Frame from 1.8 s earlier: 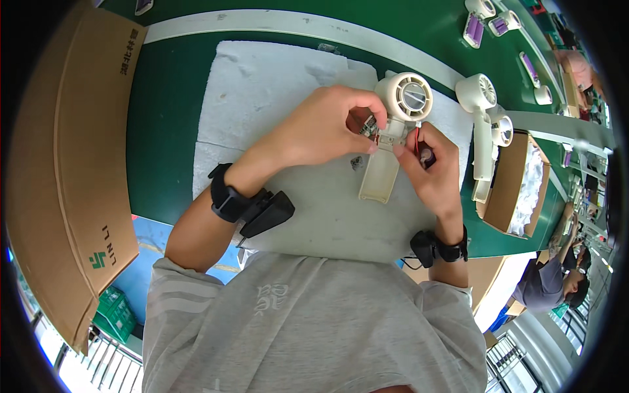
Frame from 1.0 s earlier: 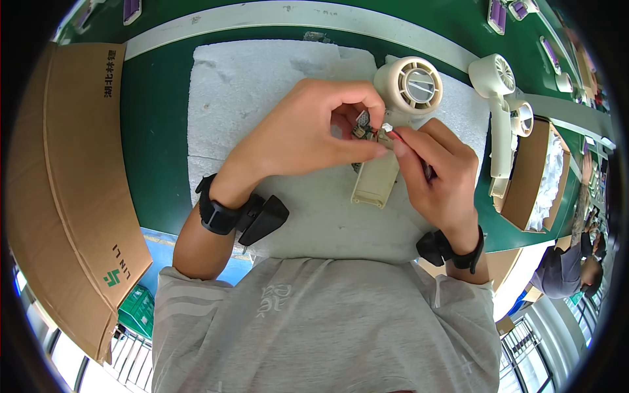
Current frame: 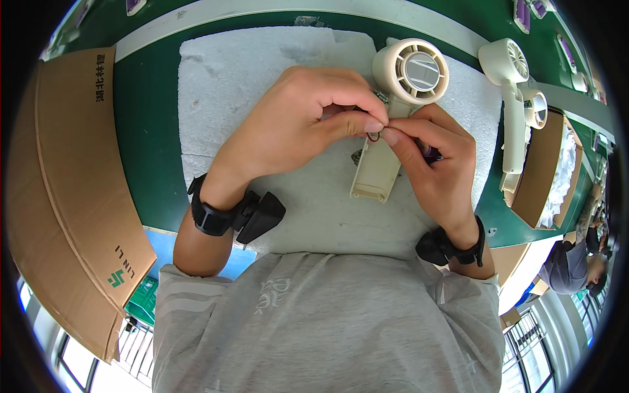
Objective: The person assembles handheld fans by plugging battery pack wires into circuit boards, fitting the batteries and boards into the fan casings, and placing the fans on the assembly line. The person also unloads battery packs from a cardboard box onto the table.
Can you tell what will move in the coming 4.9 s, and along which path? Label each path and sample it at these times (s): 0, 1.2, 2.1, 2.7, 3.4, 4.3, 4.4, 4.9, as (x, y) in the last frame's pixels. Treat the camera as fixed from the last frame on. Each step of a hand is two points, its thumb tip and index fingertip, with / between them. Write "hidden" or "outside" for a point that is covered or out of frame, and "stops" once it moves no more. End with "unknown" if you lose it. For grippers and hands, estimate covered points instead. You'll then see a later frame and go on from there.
small green circuit board: hidden (375, 109) (394, 116) (405, 111) (404, 115) (405, 117) (405, 116) (400, 122)
purple battery pack: (431, 153) hidden (422, 159) (424, 158) (424, 155) (414, 173) (414, 173) (423, 170)
left hand: (364, 128)/(379, 119) (362, 132)/(379, 103) (363, 122)/(400, 102) (368, 121)/(392, 105) unknown

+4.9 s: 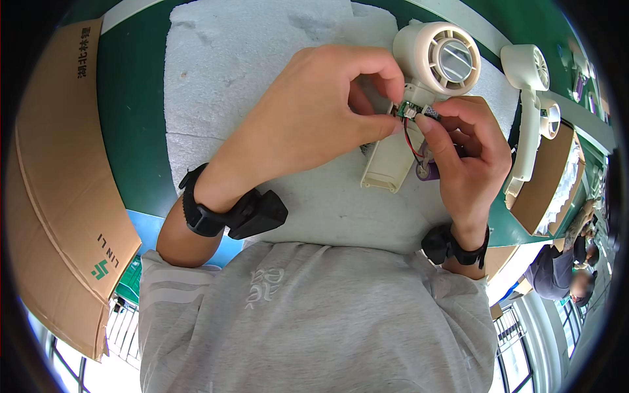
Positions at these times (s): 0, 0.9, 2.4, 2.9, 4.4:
cream handheld fan casing: (415, 98) (413, 100) (402, 78) (398, 58) (386, 59)
small green circuit board: (415, 111) (408, 115) (395, 96) (389, 82) (377, 66)
purple battery pack: (434, 166) (440, 163) (434, 156) (427, 111) (410, 92)
white adhesive backing paper: hidden hidden (465, 175) (446, 120) hidden
left hand: (386, 125)/(389, 103) (383, 122)/(398, 97) (365, 103)/(408, 92) (364, 87)/(402, 70) (359, 73)/(387, 54)
right hand: (416, 121)/(432, 107) (418, 129)/(428, 113) (429, 169)/(436, 131) (448, 129)/(452, 114) (433, 114)/(438, 108)

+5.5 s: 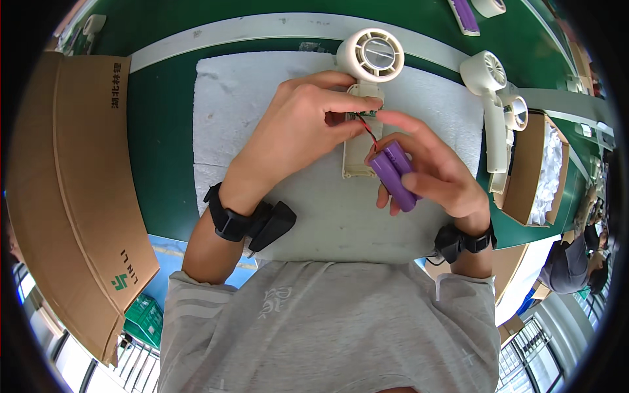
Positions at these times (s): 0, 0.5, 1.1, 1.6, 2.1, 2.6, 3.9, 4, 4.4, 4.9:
cream handheld fan casing: (367, 98) (367, 98) (368, 99) (367, 99) (367, 97) (369, 90) outside stops
purple battery pack: (395, 176) (389, 175) (366, 153) (364, 148) (363, 144) (364, 138) outside stops
left hand: (353, 121)/(376, 98) (357, 122)/(377, 101) (354, 115)/(378, 100) (345, 112)/(373, 100) (357, 143)/(379, 103) (358, 132)/(374, 95) (335, 75)/(337, 57) (344, 73)/(349, 57) (349, 62)/(354, 47) unknown
right hand: (405, 199)/(374, 119) (392, 209)/(376, 131) (369, 183)/(368, 134) (365, 180)/(368, 144) (366, 175)/(374, 141) (367, 165)/(372, 111) outside outside unknown

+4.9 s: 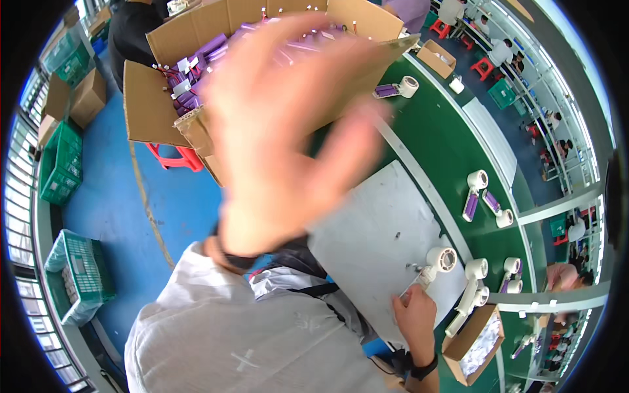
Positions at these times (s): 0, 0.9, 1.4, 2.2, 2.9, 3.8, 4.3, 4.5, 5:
bunch of purple battery packs: hidden hidden hidden hidden (312, 76) (414, 111) (388, 185) (410, 195) (410, 195)
large cardboard box: (241, 84) (261, 83) (261, 74) (259, 68) (258, 73) (260, 70) (256, 66) (257, 69) (261, 71)
left hand: (367, 112)/(367, 67) (304, 172)/(298, 171) (295, 100)/(292, 61) (276, 76)/(274, 43) (274, 69)/(283, 47) (376, 53)/(389, 41) (360, 160)/(374, 160) (373, 152)/(392, 147) (288, 67)/(292, 25)
right hand: (406, 296)/(414, 292) (406, 246)/(409, 233) (290, 163)/(309, 129) (287, 163)/(305, 131) (289, 163)/(307, 130) (287, 163)/(304, 128) (285, 175)/(296, 146) (286, 176)/(299, 142) (288, 173)/(308, 128)

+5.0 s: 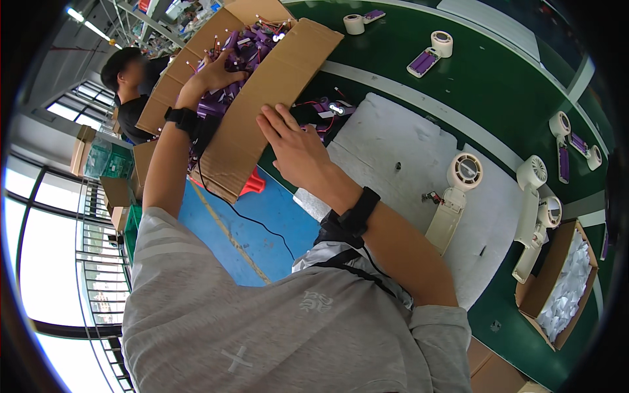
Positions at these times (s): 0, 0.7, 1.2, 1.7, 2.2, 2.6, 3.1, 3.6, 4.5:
bunch of purple battery packs: hidden hidden (218, 74) (218, 70) (217, 36) (357, 109) (355, 105) stops
left hand: (242, 80)/(227, 50) (233, 83)/(225, 58) (229, 80)/(226, 63) (227, 73)/(216, 61) (228, 27)/(235, 19) (356, 124)/(367, 105) (287, 41)/(286, 16) (246, 53)/(248, 26) (232, 46)/(242, 24)

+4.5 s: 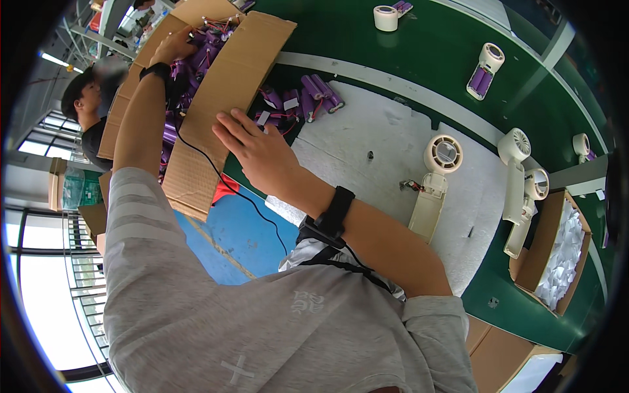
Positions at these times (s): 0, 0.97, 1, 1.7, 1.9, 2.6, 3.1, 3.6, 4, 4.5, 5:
bunch of purple battery packs: hidden hidden hidden hidden hidden hidden (195, 33) (180, 39) (178, 28) (199, 23) (305, 108)
left hand: (189, 49)/(197, 24) (191, 47)/(203, 25) (191, 47)/(204, 25) (192, 42)/(205, 17) (189, 42)/(202, 17) (196, 40)/(205, 20) (189, 41)/(202, 26) (174, 40)/(181, 29) (166, 31)/(170, 19) (184, 18)/outside (294, 101)/(315, 93)

